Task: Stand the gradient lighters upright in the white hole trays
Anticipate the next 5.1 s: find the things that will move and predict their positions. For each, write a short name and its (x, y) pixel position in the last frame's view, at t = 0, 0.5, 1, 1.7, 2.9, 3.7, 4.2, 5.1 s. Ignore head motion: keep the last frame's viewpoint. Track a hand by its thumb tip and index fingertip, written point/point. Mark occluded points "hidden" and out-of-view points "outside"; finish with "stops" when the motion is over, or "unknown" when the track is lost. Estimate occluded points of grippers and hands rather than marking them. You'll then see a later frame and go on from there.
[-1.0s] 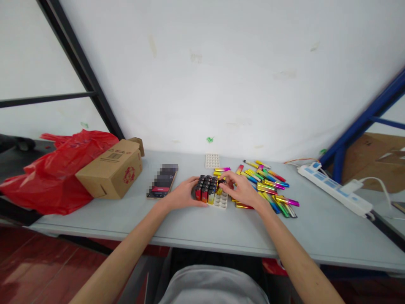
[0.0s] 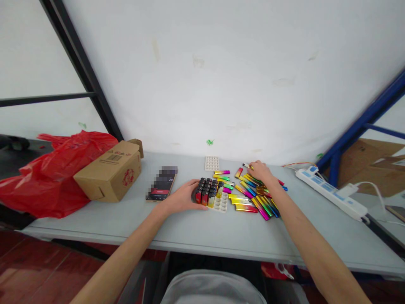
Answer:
silver-gold gradient lighter: (249, 167) (245, 166) (236, 175) (234, 182) (222, 188) (222, 192) (220, 192) hidden
red-gold gradient lighter: (279, 182) (279, 182) (279, 182) (279, 182) (279, 182) (279, 182) (279, 182) (273, 166)
right hand: (248, 168)/(249, 167) (241, 164)/(245, 164) (229, 171)/(233, 181) (226, 176)/(235, 189) (219, 192)/(217, 188) (219, 193)/(218, 193) (216, 193)/(215, 183) (269, 166)/(270, 163)

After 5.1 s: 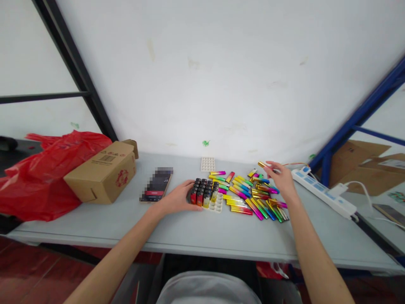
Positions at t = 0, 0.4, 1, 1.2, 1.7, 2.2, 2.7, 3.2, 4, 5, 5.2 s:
red-gold gradient lighter: (267, 167) (235, 179) (235, 186) (236, 184) (232, 185) (219, 198) (213, 200) stops
green-gold gradient lighter: (218, 178) (218, 178) (218, 178) (218, 178) (218, 178) (218, 178) (218, 178) (218, 178) hidden (228, 179) (228, 178)
right hand: (264, 167)/(265, 164) (239, 168)/(233, 174) (225, 182)/(235, 193) (227, 179)/(235, 192) (224, 182)/(225, 189) (212, 201)/(213, 199) (217, 191)/(227, 202) (218, 182)/(217, 179) unknown

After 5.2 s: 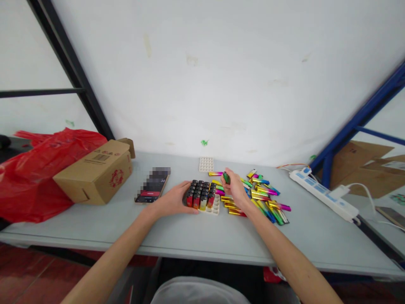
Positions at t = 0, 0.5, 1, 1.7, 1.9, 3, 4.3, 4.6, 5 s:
green-gold gradient lighter: (227, 178) (223, 208) (214, 204) (210, 204) stops
blue-gold gradient lighter: hidden hidden hidden hidden (275, 217) (229, 176) (220, 184) (220, 187) (219, 190)
right hand: (224, 168)/(224, 183) (219, 202)/(220, 200) (211, 207)/(213, 204) (270, 204)/(268, 202) (270, 218)/(269, 213) (228, 163)/(227, 181) (218, 181)/(218, 181) (217, 186)/(218, 185) (218, 191)/(219, 185)

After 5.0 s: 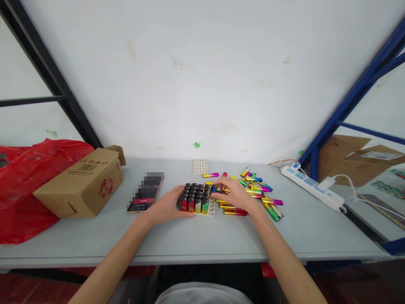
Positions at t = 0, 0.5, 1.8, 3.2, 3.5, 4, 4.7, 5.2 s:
red-gold gradient lighter: (224, 176) (225, 174) (225, 177) (214, 193) stops
silver-gold gradient lighter: (245, 172) (245, 172) (245, 172) (245, 172) (245, 172) (245, 172) (246, 170) (234, 161)
right hand: (213, 192)/(214, 187) (221, 176)/(226, 172) (218, 173)/(224, 183) (213, 196)/(214, 196) (214, 193)/(220, 198) (217, 191)/(222, 195) (240, 173)/(241, 170) (234, 164)/(235, 164)

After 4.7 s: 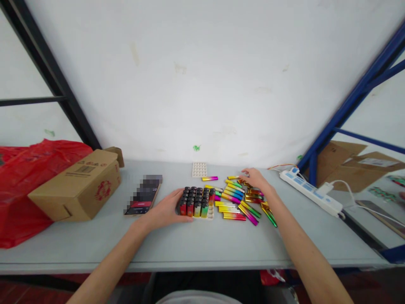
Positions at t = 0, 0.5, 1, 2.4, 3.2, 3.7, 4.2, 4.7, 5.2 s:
silver-gold gradient lighter: (245, 174) (233, 165) (227, 179) (225, 184) (214, 200) (212, 203) stops
magenta-gold gradient lighter: (209, 178) (209, 178) (209, 178) (209, 178) (209, 178) (210, 179) (227, 179) (231, 188) (232, 188)
right hand: (240, 177)/(240, 174) (234, 169)/(235, 168) (225, 173)/(225, 179) (224, 180)/(222, 185) (212, 203)/(218, 205) (215, 181)/(214, 178) (225, 172)/(222, 175) (224, 184)/(230, 195) (224, 183)/(226, 191)

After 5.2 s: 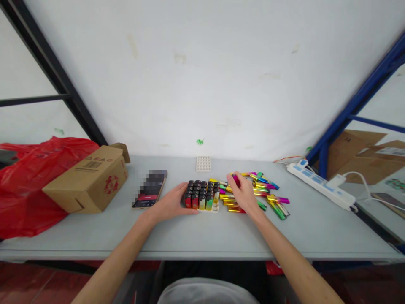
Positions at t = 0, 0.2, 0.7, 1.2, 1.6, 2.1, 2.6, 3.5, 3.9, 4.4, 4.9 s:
magenta-gold gradient lighter: (236, 181) (233, 181) (217, 199) (214, 198) (214, 198) (214, 198) (214, 198) (214, 198) (214, 198) hidden hidden
blue-gold gradient lighter: (271, 183) (271, 183) (271, 183) (271, 183) (268, 181) (255, 162) (230, 176) (229, 186) (224, 196) (218, 197) (220, 196)
right hand: (228, 176)/(231, 184) (228, 179)/(227, 183) (222, 200)/(220, 198) (231, 187)/(235, 194) (263, 181)/(261, 181) (264, 157)/(261, 160) (229, 168)/(227, 175) (226, 176)/(228, 192) (222, 194)/(225, 197) (215, 199)/(220, 201) (211, 210)/(213, 177)

